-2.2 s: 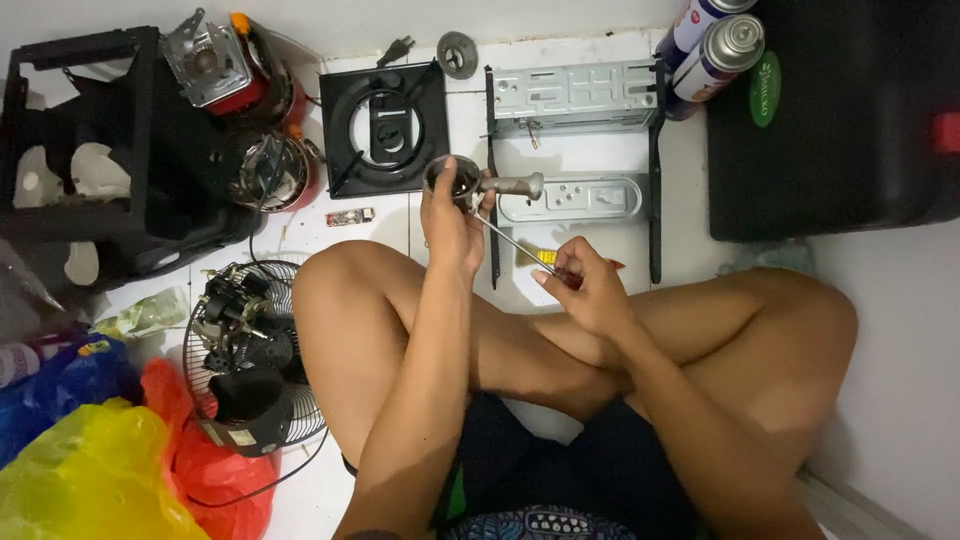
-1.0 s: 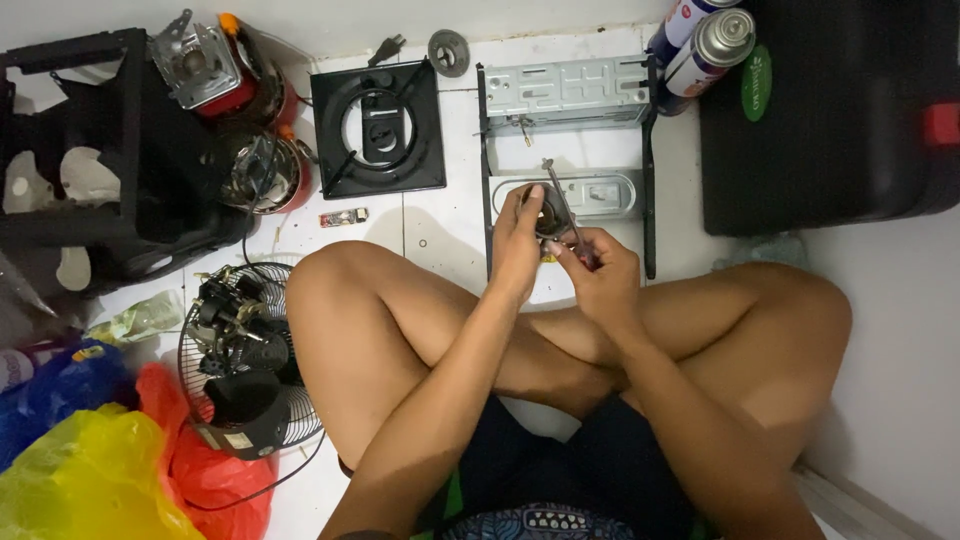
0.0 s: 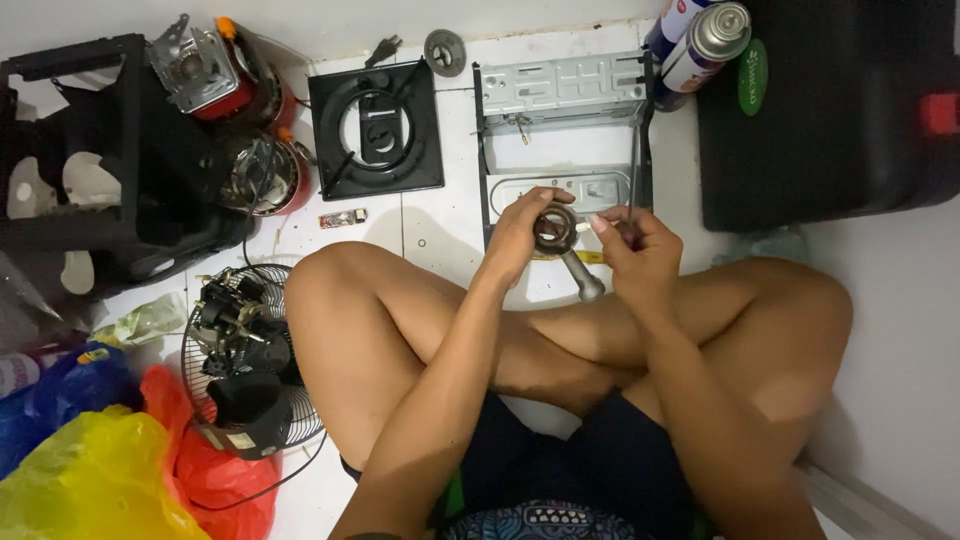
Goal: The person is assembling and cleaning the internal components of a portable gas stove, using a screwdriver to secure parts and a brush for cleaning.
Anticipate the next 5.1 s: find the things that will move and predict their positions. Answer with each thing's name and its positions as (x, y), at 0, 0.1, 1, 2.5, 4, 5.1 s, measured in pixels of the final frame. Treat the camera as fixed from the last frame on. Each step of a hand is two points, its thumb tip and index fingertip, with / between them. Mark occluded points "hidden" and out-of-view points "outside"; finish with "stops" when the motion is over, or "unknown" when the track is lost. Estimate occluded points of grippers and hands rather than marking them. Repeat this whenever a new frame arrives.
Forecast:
red-handled screwdriver: (631, 189) (629, 189) (599, 195) (560, 218) (568, 204) (599, 182)
metal burner head with tube: (562, 241) (563, 243) (522, 225) (514, 220) (433, 139) (493, 141)
small white ceramic igniter: (582, 228) (581, 229) (516, 165) (496, 158) (408, 79) (462, 75)
left hand: (546, 192)/(570, 193) (548, 191)/(574, 195) (510, 177)/(519, 176) (501, 170)/(506, 164) (410, 95)/(414, 92) (466, 101)/(473, 88)
right hand: (598, 222)/(603, 219) (597, 223)/(601, 219) (590, 224)/(590, 226) (572, 238)/(570, 251) (574, 225)/(574, 236) (577, 219)/(573, 216)

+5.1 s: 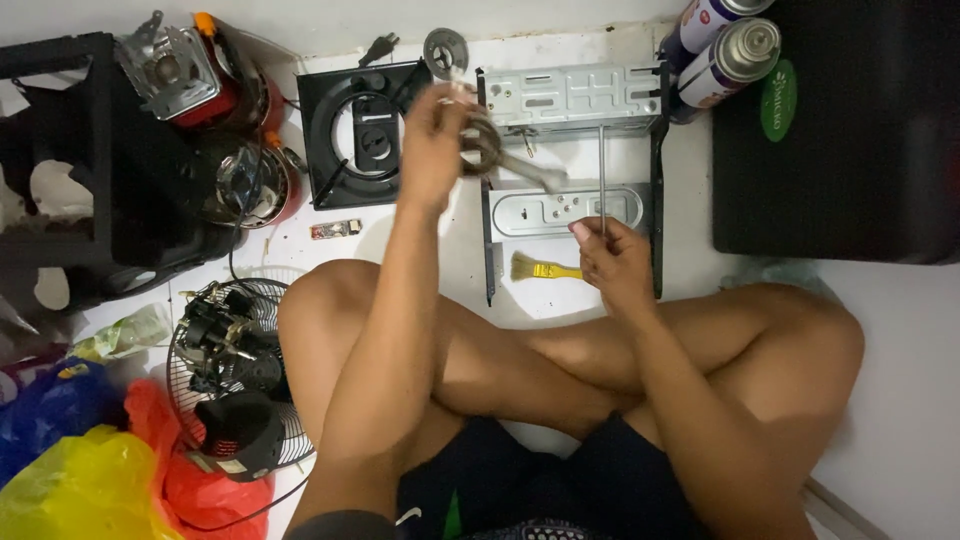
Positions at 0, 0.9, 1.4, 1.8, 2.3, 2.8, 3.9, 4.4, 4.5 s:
red-handled screwdriver: (603, 195) (600, 199) (591, 195) (582, 200) (577, 197) (579, 200) (571, 197) (579, 200) (588, 197)
metal burner head with tube: (492, 154) (342, 157) (409, 213) (416, 223) (426, 240) (429, 234) (429, 234) (387, 205) (379, 210)
small white ceramic igniter: (458, 79) (440, 139) (433, 163) (446, 184) (465, 215) hidden (334, 120) stops
left hand: (461, 105)/(470, 91) (331, 100)/(324, 105) (427, 168)/(430, 181) (443, 193)/(443, 194) (453, 224)/(455, 223) (331, 108)/(314, 122) (397, 185)/(375, 172) (411, 217)/(398, 207) (403, 223)/(387, 216)

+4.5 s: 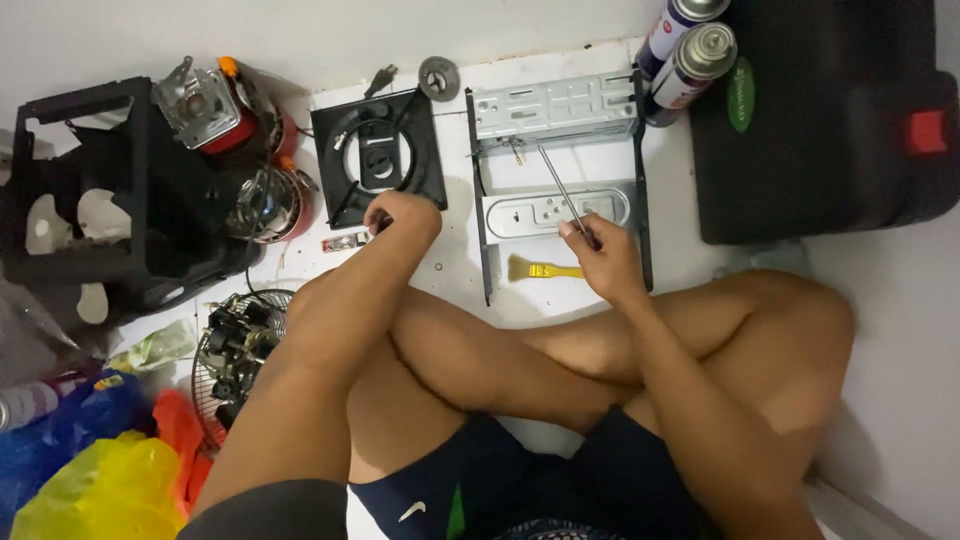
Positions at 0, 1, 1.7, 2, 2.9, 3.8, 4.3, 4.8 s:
red-handled screwdriver: (569, 201) (605, 203) (590, 209) (525, 185) (496, 175) (503, 185) (500, 191) (501, 174)
metal burner head with tube: (381, 224) (385, 244) stops
left hand: (404, 237)/(389, 230) (466, 220)/(454, 193) (476, 218)/(474, 206) (485, 213)/(479, 211) (491, 217)/(483, 215) (498, 216)/(489, 209) (493, 220)/(488, 213) (483, 182)/(479, 182)
right hand: (564, 229)/(565, 234) (604, 230)/(613, 199) (606, 202)/(642, 177) (535, 180)/(565, 159) (497, 145)/(527, 160) (505, 137)/(523, 158) (501, 155)/(511, 168) (495, 172)/(496, 164)

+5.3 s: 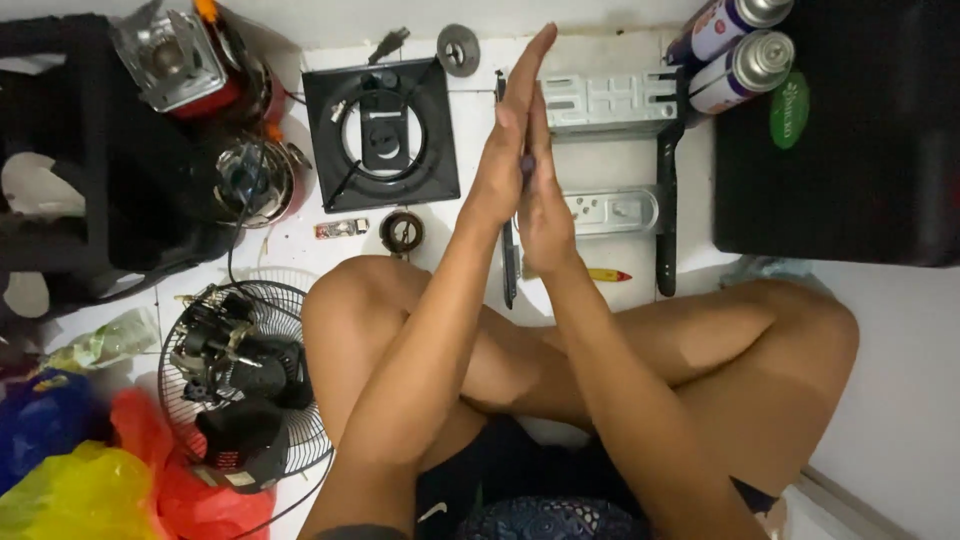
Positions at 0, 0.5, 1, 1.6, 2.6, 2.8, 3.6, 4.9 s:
red-handled screwdriver: (526, 168) (548, 146) (516, 162) (551, 147) (555, 181) (554, 181) (552, 186) (533, 171)
left hand: (502, 111)/(548, 41) (524, 129)/(564, 65) (522, 130)/(569, 77) (526, 139)/(550, 75) (509, 176)/(495, 170) stops
right hand: (544, 162)/(531, 97) (613, 84)/(604, 16) (552, 168)/(541, 89) (603, 92)/(615, 19) (559, 147)/(561, 176) (554, 148)/(558, 174) (542, 157)/(553, 180) (516, 175)/(534, 147)

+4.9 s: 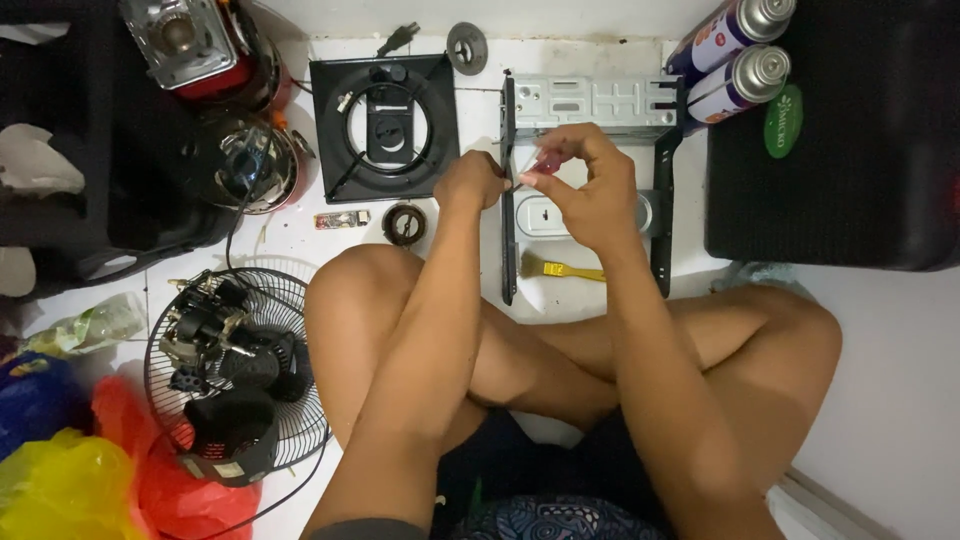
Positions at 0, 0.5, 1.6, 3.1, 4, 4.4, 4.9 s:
right hand: (519, 175)/(538, 147) (550, 157)/(545, 151) (545, 141)/(540, 137) (536, 142)/(540, 151) (556, 120)/(545, 135) (558, 127)/(568, 129) (567, 119)/(548, 147)

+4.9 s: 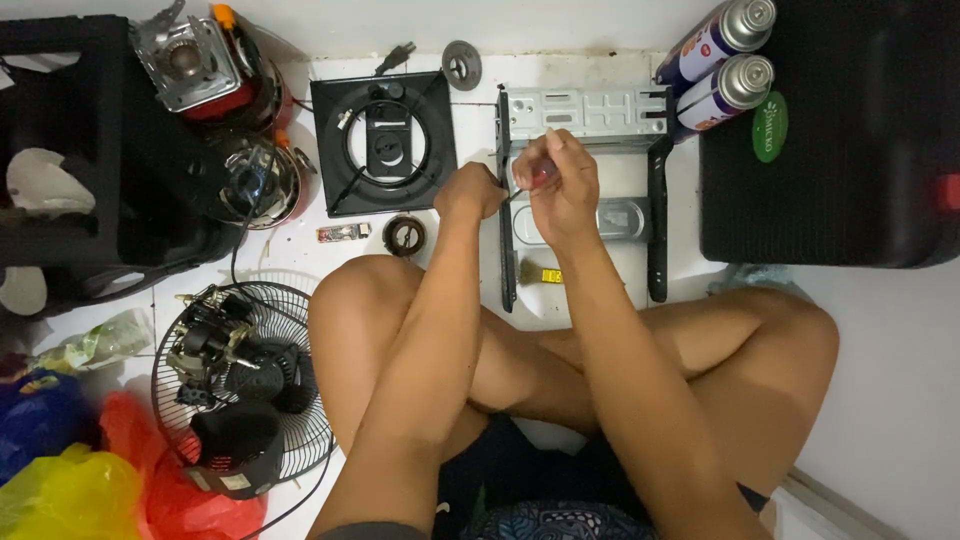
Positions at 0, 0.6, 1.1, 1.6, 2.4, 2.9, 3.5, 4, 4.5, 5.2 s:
left hand: (495, 191)/(488, 192) (492, 190)/(486, 192) (498, 191)/(491, 192) (495, 191)/(490, 192) (499, 188)/(489, 193) (494, 181)/(489, 192) (499, 176)/(494, 193) (499, 172)/(497, 179) (494, 168)/(489, 173) (495, 182)/(492, 182)
right hand: (561, 132)/(543, 160) (552, 138)/(536, 150) (559, 141)/(549, 161) (546, 132)/(533, 154) (532, 152)/(540, 157) (549, 138)/(551, 133) (531, 157)/(527, 158) (534, 163)/(545, 162) (586, 140)/(560, 151) (553, 148)/(556, 154)

